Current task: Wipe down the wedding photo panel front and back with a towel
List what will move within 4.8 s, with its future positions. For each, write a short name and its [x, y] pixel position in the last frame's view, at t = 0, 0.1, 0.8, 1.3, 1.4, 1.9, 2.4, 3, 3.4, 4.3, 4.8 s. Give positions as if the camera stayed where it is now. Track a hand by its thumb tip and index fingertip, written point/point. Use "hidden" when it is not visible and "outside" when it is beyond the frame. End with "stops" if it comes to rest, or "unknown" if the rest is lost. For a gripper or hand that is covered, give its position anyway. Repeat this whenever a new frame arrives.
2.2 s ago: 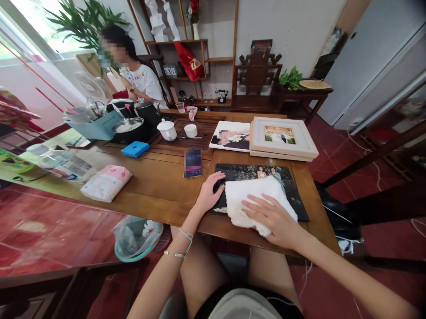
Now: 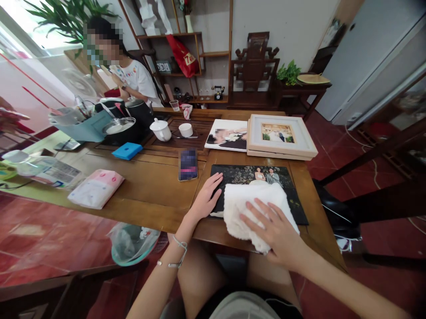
white towel: [257, 213] [255, 210] [270, 203] [269, 172] [271, 180] [265, 186] [277, 193] [264, 170] [261, 213] [246, 207] [234, 164]
right hand: [268, 239]/[243, 213] [262, 237]/[238, 212] [279, 228]/[253, 207] [274, 188]/[261, 171] [276, 197]/[261, 180] [272, 202]/[259, 189] [282, 212]/[269, 196] [264, 184]/[255, 169] [274, 240]/[244, 212] [242, 238]/[223, 211] [225, 174]/[218, 166]

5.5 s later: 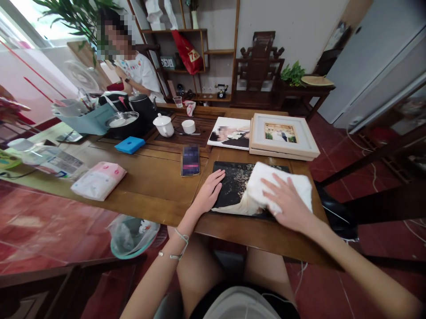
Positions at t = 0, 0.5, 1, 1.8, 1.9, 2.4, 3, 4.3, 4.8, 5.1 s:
white towel: [280, 189] [256, 167] [254, 207] [261, 204] [265, 185] [287, 197] [249, 169] [313, 187] [316, 223] [313, 215]
dark wedding photo panel with white back: [258, 189] [258, 189] [258, 189] [258, 189] [258, 189] [258, 189] [258, 189] [272, 173] [284, 176] [267, 192]
left hand: [222, 183]/[228, 174] [221, 183]/[228, 174] [221, 182]/[228, 174] [221, 183]/[228, 174] [221, 183]/[228, 174] [222, 182]/[229, 174] [220, 181]/[225, 172] [233, 195]/[235, 184] [226, 191]/[225, 186] [218, 185]/[218, 183]
right hand: [275, 210]/[259, 196] [250, 181]/[240, 172] [262, 234]/[232, 214] [273, 230]/[241, 209] [269, 206]/[247, 190] [282, 223]/[262, 198] [242, 185]/[230, 171] [281, 213]/[268, 202] [313, 195]/[326, 190] unknown

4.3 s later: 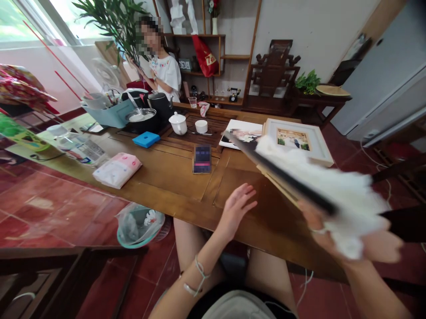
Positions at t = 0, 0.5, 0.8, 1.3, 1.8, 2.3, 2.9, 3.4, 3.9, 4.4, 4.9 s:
white towel: [329, 193] [328, 231] [325, 223] [321, 214] [313, 212] [308, 209] [297, 186] [297, 220] [283, 192] [270, 178] [258, 198]
dark wedding photo panel with white back: [286, 177] [297, 182] [279, 196] [261, 192] [259, 191] [260, 190] [265, 191] stops
left hand: [246, 195]/[246, 185] [239, 190]/[237, 186] [231, 184]/[230, 183] [232, 175]/[229, 176] [236, 183]/[225, 173] [235, 185]/[229, 174] [235, 188]/[240, 176] [233, 185]/[239, 174] [232, 185]/[238, 175] stops
right hand: [294, 217]/[281, 204] [327, 203]/[341, 199] unknown

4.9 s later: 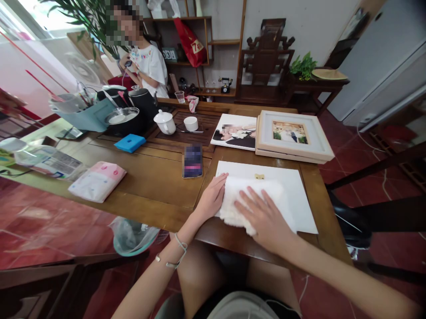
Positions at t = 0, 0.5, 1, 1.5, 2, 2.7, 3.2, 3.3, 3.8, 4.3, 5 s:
white towel: [254, 203] [251, 215] [237, 164] [273, 175] [282, 222] [306, 241] [297, 180] [300, 197] [296, 177] [292, 215] [257, 202]
right hand: [249, 225]/[235, 203] [238, 234]/[226, 211] [231, 177]/[224, 167] [271, 188]/[259, 174] [292, 244]/[264, 222] [330, 272]/[282, 230] [294, 195]/[280, 178] [305, 220]/[282, 195] [298, 194]/[282, 175] [286, 239]/[267, 214] [246, 225]/[230, 202]

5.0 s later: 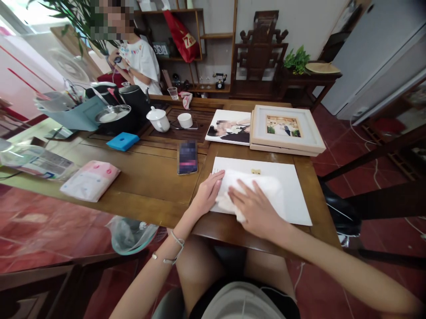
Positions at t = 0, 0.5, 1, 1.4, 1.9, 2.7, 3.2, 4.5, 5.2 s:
white towel: [252, 195] [251, 204] [232, 161] [262, 165] [292, 208] [295, 215] [282, 173] [254, 175] [252, 178]
right hand: [240, 217]/[225, 196] [249, 228]/[229, 212] [226, 173]/[218, 170] [255, 177]/[247, 173] [289, 229]/[272, 219] [298, 238]/[276, 227] [269, 186]/[260, 181] [250, 193]/[237, 181] [246, 195]/[233, 183]

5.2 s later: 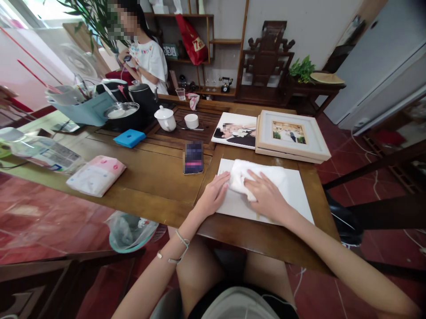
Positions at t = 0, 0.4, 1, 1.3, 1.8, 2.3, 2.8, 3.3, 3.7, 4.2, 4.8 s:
white towel: [258, 181] [255, 207] [240, 163] [257, 166] [296, 214] [289, 173] [294, 206] [288, 199] [282, 186] [259, 213] [250, 208]
right hand: [252, 198]/[239, 186] [241, 225]/[229, 207] [231, 172]/[226, 169] [252, 178]/[241, 171] [297, 234]/[277, 224] [281, 185]/[272, 179] [295, 227]/[282, 214] [285, 219]/[265, 208] [276, 201]/[262, 193] [259, 242]/[234, 222] [231, 225]/[220, 209]

